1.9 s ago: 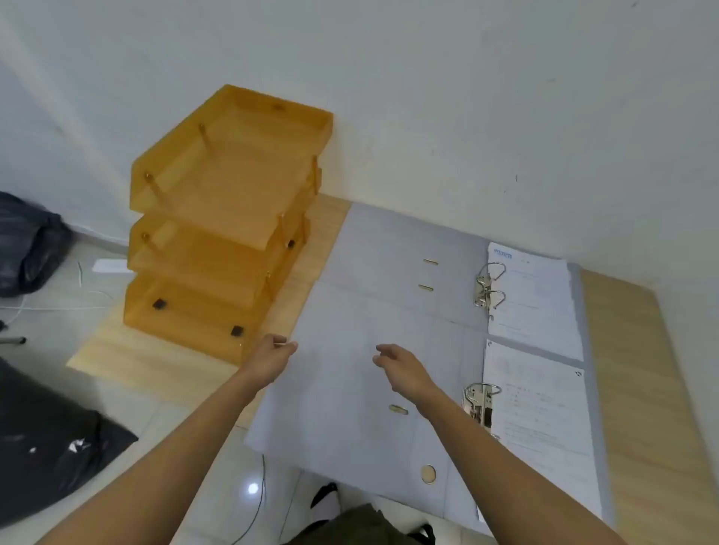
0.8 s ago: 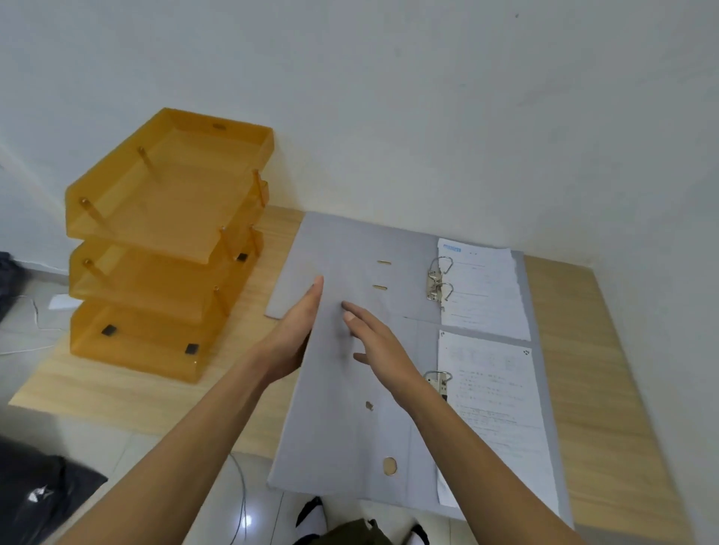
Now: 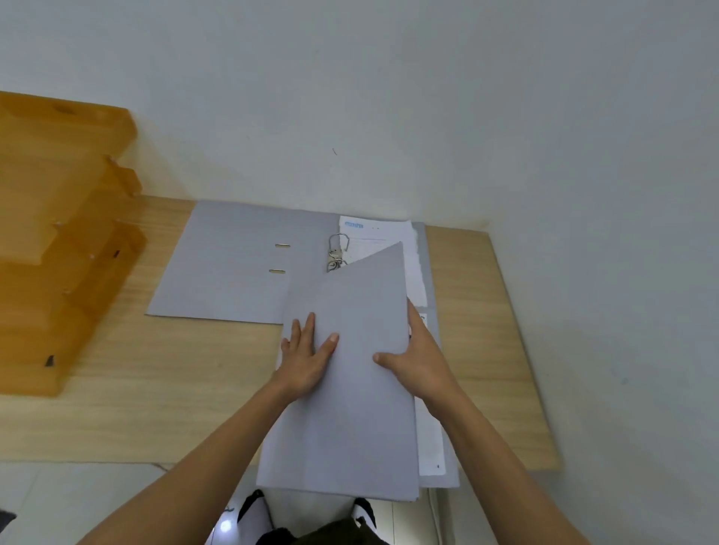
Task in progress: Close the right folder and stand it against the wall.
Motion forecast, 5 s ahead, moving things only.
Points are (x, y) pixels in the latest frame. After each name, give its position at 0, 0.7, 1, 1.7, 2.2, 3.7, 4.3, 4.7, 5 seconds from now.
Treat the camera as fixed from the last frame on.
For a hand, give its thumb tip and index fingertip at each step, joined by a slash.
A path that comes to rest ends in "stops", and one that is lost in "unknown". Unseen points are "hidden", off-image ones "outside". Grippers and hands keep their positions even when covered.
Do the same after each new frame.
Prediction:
grey lever arch folder: (354, 388) (371, 391) (369, 390) (400, 388) (447, 344) (533, 238) (534, 237) (528, 239) (524, 236)
left hand: (334, 334)/(309, 314) (340, 379)/(314, 369) (343, 383)/(318, 371) (363, 335)/(382, 352) (469, 321)/(470, 312) (553, 280)/(523, 224) (554, 282)/(523, 230) (539, 282)/(513, 247) (493, 281)/(491, 271)
right hand: (377, 358)/(393, 296) (392, 398)/(405, 353) (389, 416)/(396, 366) (419, 365)/(432, 358) (476, 296)/(483, 286) (563, 267)/(575, 263) (559, 270)/(576, 260) (559, 275)/(572, 263) (533, 285)/(539, 274)

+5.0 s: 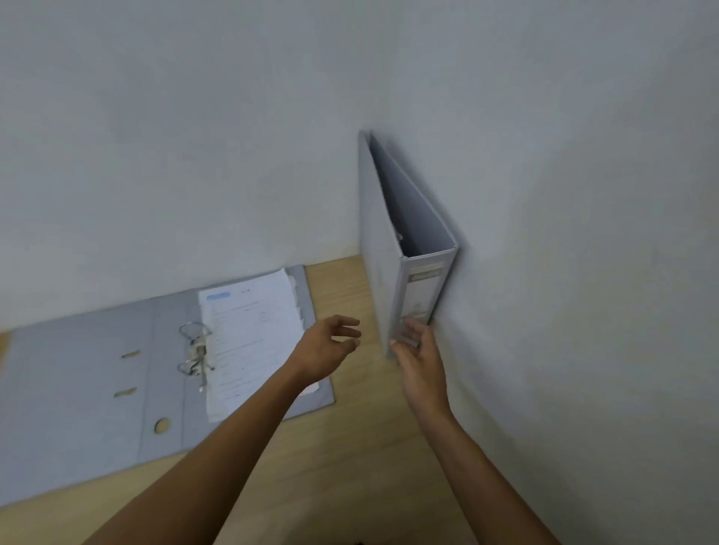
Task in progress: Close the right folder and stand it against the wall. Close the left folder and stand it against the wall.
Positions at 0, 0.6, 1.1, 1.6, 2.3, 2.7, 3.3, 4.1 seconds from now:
grey lever arch folder: (404, 253) (425, 238) stops
grey lever arch folder: (163, 376) (163, 376) (163, 376) (163, 376) (148, 370) (185, 352) (220, 363) (258, 370)
left hand: (356, 340)/(358, 323) (139, 431)/(151, 420) outside outside outside/(13, 368) (73, 380)/(118, 362) (151, 408)/(142, 403) (205, 410)/(181, 399)
right hand: (393, 340)/(401, 320) (233, 392)/(237, 370) (91, 447)/(112, 415) (72, 470)/(102, 428) outside (50, 396)/(76, 345) (215, 405)/(220, 346) (296, 408)/(305, 362)

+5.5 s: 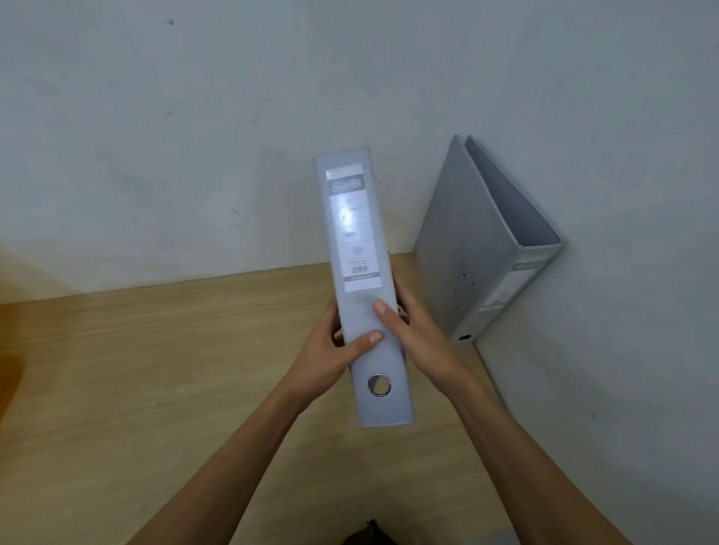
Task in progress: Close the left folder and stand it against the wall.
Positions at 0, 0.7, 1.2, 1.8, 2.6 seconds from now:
grey lever arch folder: (363, 287) (414, 287) (430, 278) (432, 256) (436, 254)
left hand: (378, 329)/(363, 291) (415, 374)/(394, 314) (451, 354)/(418, 298) (449, 326)/(422, 273) (439, 334)/(416, 284)
right hand: (370, 299)/(379, 262) (420, 367)/(429, 318) (453, 344)/(459, 320) (466, 311)/(472, 313) (470, 319)/(475, 315)

